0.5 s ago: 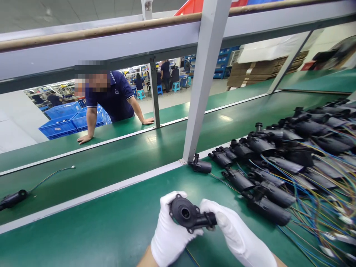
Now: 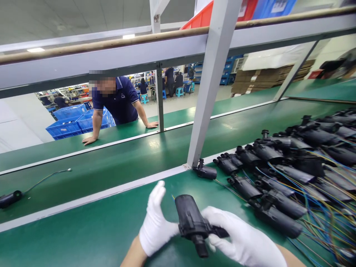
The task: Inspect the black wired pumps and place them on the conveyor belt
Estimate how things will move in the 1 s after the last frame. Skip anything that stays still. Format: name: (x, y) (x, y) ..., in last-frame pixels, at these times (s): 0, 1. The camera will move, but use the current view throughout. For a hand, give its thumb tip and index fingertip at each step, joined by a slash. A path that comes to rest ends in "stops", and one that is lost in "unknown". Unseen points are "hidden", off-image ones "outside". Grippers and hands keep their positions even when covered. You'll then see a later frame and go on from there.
black wired pump: (192, 220) (137, 153)
left hand: (178, 219)/(161, 190) (143, 195)/(139, 187)
right hand: (204, 231)/(204, 232) (134, 156)/(137, 154)

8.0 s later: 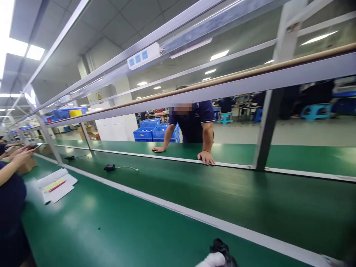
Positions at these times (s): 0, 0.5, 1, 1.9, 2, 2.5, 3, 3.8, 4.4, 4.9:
black wired pump: hidden hidden hidden hidden hidden hidden hidden (271, 179) (187, 176) (166, 182)

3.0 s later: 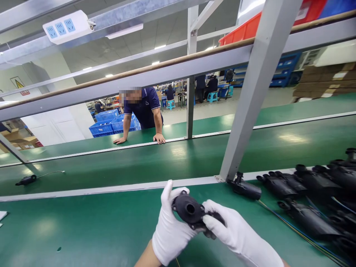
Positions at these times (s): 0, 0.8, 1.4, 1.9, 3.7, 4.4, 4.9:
black wired pump: (191, 211) (179, 142) (136, 159) (102, 172) stops
black wired pump: (246, 189) (246, 189) (246, 189) (247, 185) (198, 205) (217, 220) (216, 220)
left hand: (200, 225)/(168, 183) (138, 181)/(133, 177) (137, 180)/(133, 177) (153, 183)/(149, 178) (186, 188)/(210, 189) (225, 230)/(177, 185) (224, 227)/(181, 186)
right hand: (201, 215)/(206, 225) (198, 143)/(200, 154) (127, 172)/(134, 171) (248, 189)/(251, 184) (213, 244)/(223, 260) (262, 241)/(238, 242) (261, 238)/(231, 239)

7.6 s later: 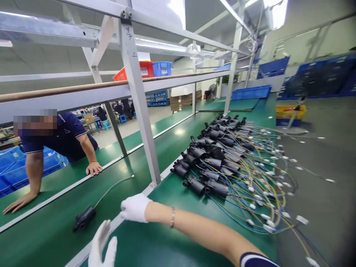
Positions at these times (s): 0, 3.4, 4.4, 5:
black wired pump: (195, 185) (149, 243) (165, 254) (163, 249)
right hand: (121, 215)/(128, 210) outside (200, 261)/outside (192, 249)/(182, 262)

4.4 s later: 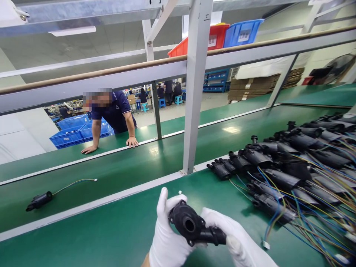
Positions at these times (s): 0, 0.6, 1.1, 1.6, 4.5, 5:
black wired pump: (189, 223) (188, 218) (186, 218) (185, 195) (81, 176) (81, 176)
black wired pump: (274, 208) (274, 208) (274, 208) (274, 208) hidden (183, 197)
left hand: (203, 240)/(161, 191) (205, 240)/(162, 189) (195, 231)/(164, 187) (155, 194)/(139, 174) unknown
right hand: (232, 244)/(206, 243) (223, 233)/(205, 238) (199, 224)/(202, 231) (215, 195)/(203, 209) unknown

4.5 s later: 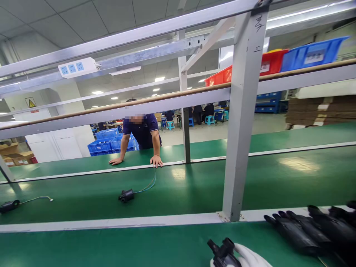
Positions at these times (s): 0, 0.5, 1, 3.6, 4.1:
black wired pump: hidden (227, 259) (196, 249) (207, 258) outside

